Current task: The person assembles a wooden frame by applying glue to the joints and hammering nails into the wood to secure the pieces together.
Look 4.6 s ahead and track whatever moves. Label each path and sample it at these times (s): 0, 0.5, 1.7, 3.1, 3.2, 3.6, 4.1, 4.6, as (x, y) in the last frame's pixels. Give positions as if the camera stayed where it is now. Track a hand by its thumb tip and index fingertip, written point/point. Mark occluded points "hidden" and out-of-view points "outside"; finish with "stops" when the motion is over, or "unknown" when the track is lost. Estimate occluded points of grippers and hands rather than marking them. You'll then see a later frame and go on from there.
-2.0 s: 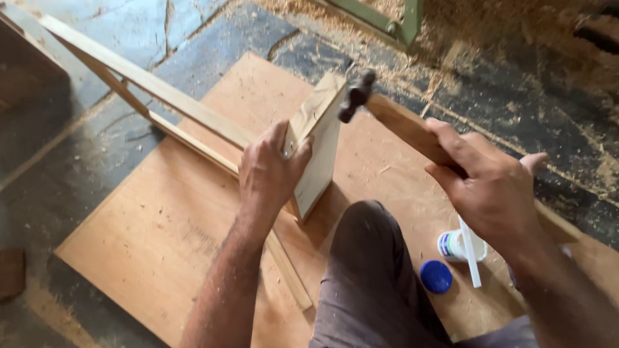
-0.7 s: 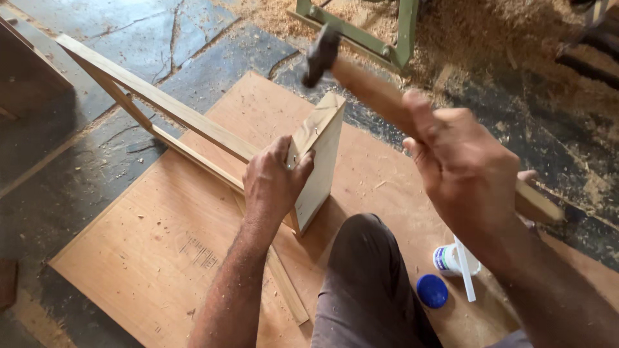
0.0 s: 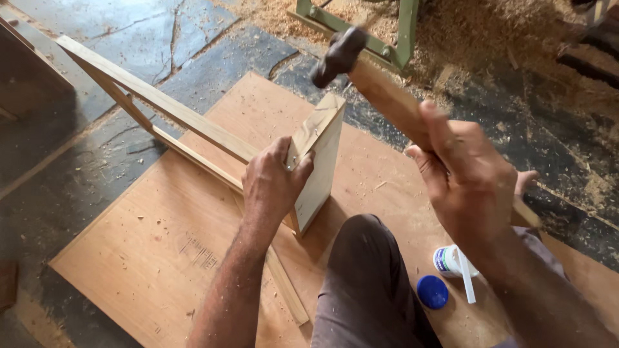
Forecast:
wooden-handled hammer: (401, 111) (385, 144) (388, 146) (385, 157) (398, 167) (400, 260) (416, 262) (422, 271)
wooden frame with end panel: (218, 135) (219, 137) (221, 136) (215, 139) (215, 134) (207, 122) (192, 119) (233, 165)
left hand: (311, 159)/(292, 142) (312, 158)/(293, 142) (300, 131)/(301, 113) (287, 121)/(291, 115) (285, 115)/(286, 112) (281, 107)/(286, 122) (267, 168)/(263, 140) (342, 160)/(329, 140)
right hand: (409, 149)/(418, 112) (400, 167)/(390, 132) (394, 171)/(389, 130) (388, 178)/(397, 136) (395, 194)/(408, 154) (398, 277)/(403, 256) (420, 295)/(427, 268) (429, 306)/(428, 274)

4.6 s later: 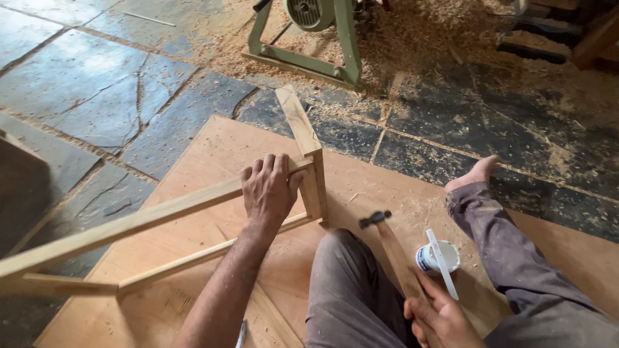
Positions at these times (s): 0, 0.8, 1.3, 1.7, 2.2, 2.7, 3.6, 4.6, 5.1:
wooden-handled hammer: (401, 266) (379, 191) (385, 171) (384, 175) (379, 147) (377, 127) (359, 161) (370, 144) (361, 157)
left hand: (301, 176)/(286, 159) (294, 128)/(299, 136) (295, 125)/(300, 132) (293, 123)/(300, 131) (324, 164)/(298, 149) (323, 160)/(310, 156) stops
right hand: (412, 299)/(409, 267) (380, 215)/(390, 177) (391, 198)/(403, 163) (390, 208)/(403, 170) (395, 187)/(395, 141) (393, 186)/(401, 135) (385, 186)/(390, 139) (385, 186)/(389, 143) (379, 198)/(381, 156)

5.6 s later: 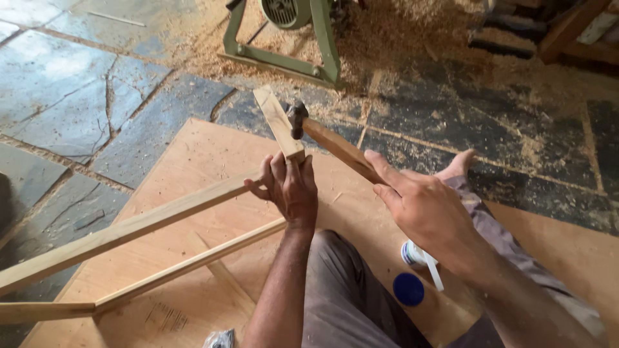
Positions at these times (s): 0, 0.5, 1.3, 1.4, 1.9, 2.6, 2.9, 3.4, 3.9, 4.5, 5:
wooden-handled hammer: (353, 158) (356, 139) (356, 142) (352, 159) (355, 154) (351, 157) (350, 156) (351, 153) (350, 152) (349, 156) (356, 141)
left hand: (309, 157)/(294, 151) (310, 157)/(292, 150) (314, 157)/(296, 156) (314, 156)/(295, 156) (314, 155)/(296, 152) (313, 158)/(297, 151) (312, 157)/(295, 150) (312, 157)/(299, 159) (326, 169)/(322, 175) stops

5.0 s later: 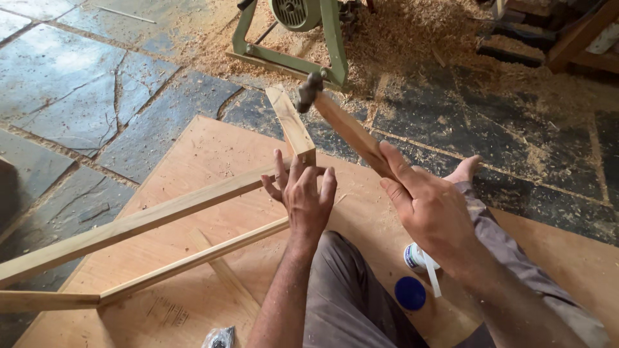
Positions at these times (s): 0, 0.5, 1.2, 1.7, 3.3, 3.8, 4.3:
wooden-handled hammer: (366, 145) (358, 161) (381, 198) (368, 235) (264, 198) stops
wooden frame with end panel: (195, 200) (197, 199) (191, 194) (191, 194) (250, 176) (255, 175) (235, 192)
left hand: (331, 172)/(326, 174) (332, 173)/(327, 171) (291, 235)/(284, 220) outside unknown
right hand: (381, 186)/(384, 143) (376, 192)/(377, 151) (369, 211)/(373, 188) (366, 239)/(373, 230) (330, 108)/(344, 83) (344, 105)/(355, 85) (318, 116)/(327, 106)

